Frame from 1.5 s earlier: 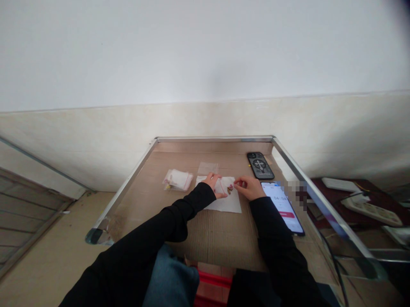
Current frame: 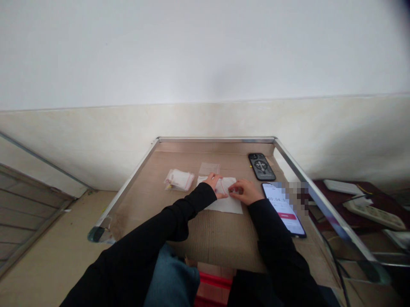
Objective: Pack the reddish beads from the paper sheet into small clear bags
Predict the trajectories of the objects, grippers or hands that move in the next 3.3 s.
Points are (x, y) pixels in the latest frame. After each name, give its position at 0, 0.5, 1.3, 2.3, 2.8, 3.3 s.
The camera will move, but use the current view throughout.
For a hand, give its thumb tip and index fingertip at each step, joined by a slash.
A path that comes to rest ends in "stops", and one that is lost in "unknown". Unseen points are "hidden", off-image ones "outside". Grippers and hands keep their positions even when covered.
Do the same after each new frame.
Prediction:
left hand: (228, 198)/(223, 179) (229, 198)/(223, 179) (224, 179)/(220, 175) (224, 173)/(222, 178) (227, 178)/(226, 181) (228, 179)/(226, 184)
right hand: (232, 194)/(230, 190) (228, 186)/(228, 184) (232, 180)/(231, 176) (235, 176)/(234, 179) (232, 179)/(231, 180) (231, 180)/(230, 181)

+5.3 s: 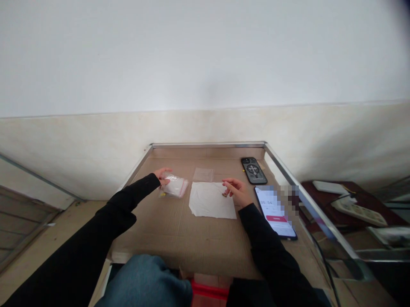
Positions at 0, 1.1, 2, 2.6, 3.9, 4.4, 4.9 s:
small clear plastic bag: (204, 175) (204, 175) (215, 175) (216, 186) (218, 193) stops
left hand: (169, 177)/(171, 171) (217, 196)/(213, 181) (227, 198)/(228, 188) (224, 206)/(220, 178) (224, 205)/(217, 187) stops
right hand: (226, 183)/(223, 182) (225, 182)/(223, 182) (227, 181)/(226, 183) (222, 188)/(223, 193) (225, 195)/(228, 196) (224, 191)/(224, 191) (228, 192)/(224, 191)

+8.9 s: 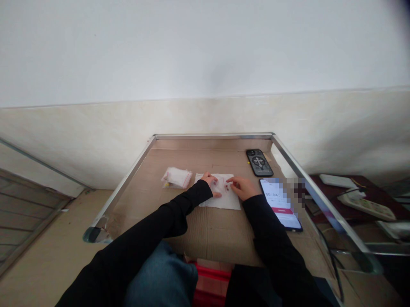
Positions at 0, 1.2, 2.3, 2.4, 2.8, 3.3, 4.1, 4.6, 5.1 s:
left hand: (221, 197)/(218, 181) (222, 195)/(217, 182) (223, 193)/(217, 181) (223, 193)/(217, 181) (225, 187)/(215, 178) (222, 172)/(219, 174) stops
right hand: (232, 186)/(227, 183) (227, 183)/(226, 181) (226, 184)/(224, 180) (225, 184)/(222, 181) (226, 182)/(225, 184) (231, 174)/(229, 169) (230, 173)/(227, 177) stops

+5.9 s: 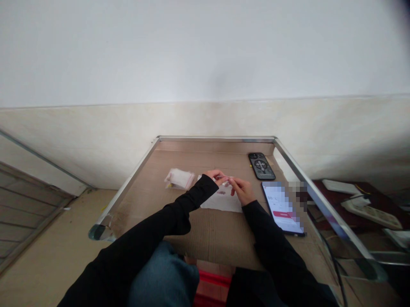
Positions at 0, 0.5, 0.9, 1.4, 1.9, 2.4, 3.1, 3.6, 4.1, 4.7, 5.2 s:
small clear plastic bag: (224, 187) (224, 185) (221, 175) (181, 174) (181, 177) (181, 177) hidden hidden hidden hidden hidden
left hand: (228, 178)/(226, 180) (225, 177)/(227, 178) (217, 176)/(217, 173) (182, 169)/(180, 169) (187, 169)/(183, 163) (253, 248)/(248, 222) (247, 249)/(242, 224) (242, 246)/(239, 223) (235, 245)/(235, 224) stops
right hand: (231, 180)/(226, 185) (233, 179)/(226, 184) (233, 178)/(225, 178) (236, 175)/(232, 174) (250, 160)/(261, 154) (249, 161)/(260, 155) (250, 161)/(261, 153) (241, 171)/(248, 164) (246, 170)/(248, 165) (250, 164)/(264, 156) (250, 163)/(263, 155)

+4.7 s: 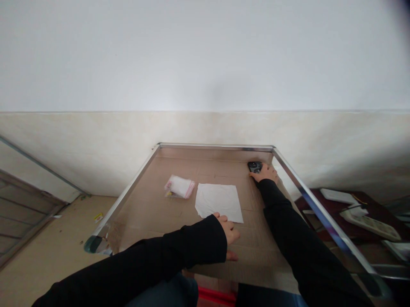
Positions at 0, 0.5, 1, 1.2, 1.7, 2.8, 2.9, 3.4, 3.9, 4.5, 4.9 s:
left hand: (238, 259)/(239, 237) (237, 260)/(237, 238) (237, 263)/(236, 240) (238, 264)/(236, 240) (237, 264)/(237, 242) (222, 218)/(225, 190) (223, 220)/(225, 190) (218, 193)/(218, 195) (216, 195)/(216, 197) (217, 197)/(217, 200) (217, 200)/(216, 202)
right hand: (249, 172)/(263, 165) (250, 172)/(262, 163) (235, 181)/(235, 179) (236, 181)/(235, 180) (235, 182)/(234, 181) (226, 188)/(226, 187) (226, 189)/(226, 188) (221, 195)/(221, 196) (220, 196)/(220, 197) stops

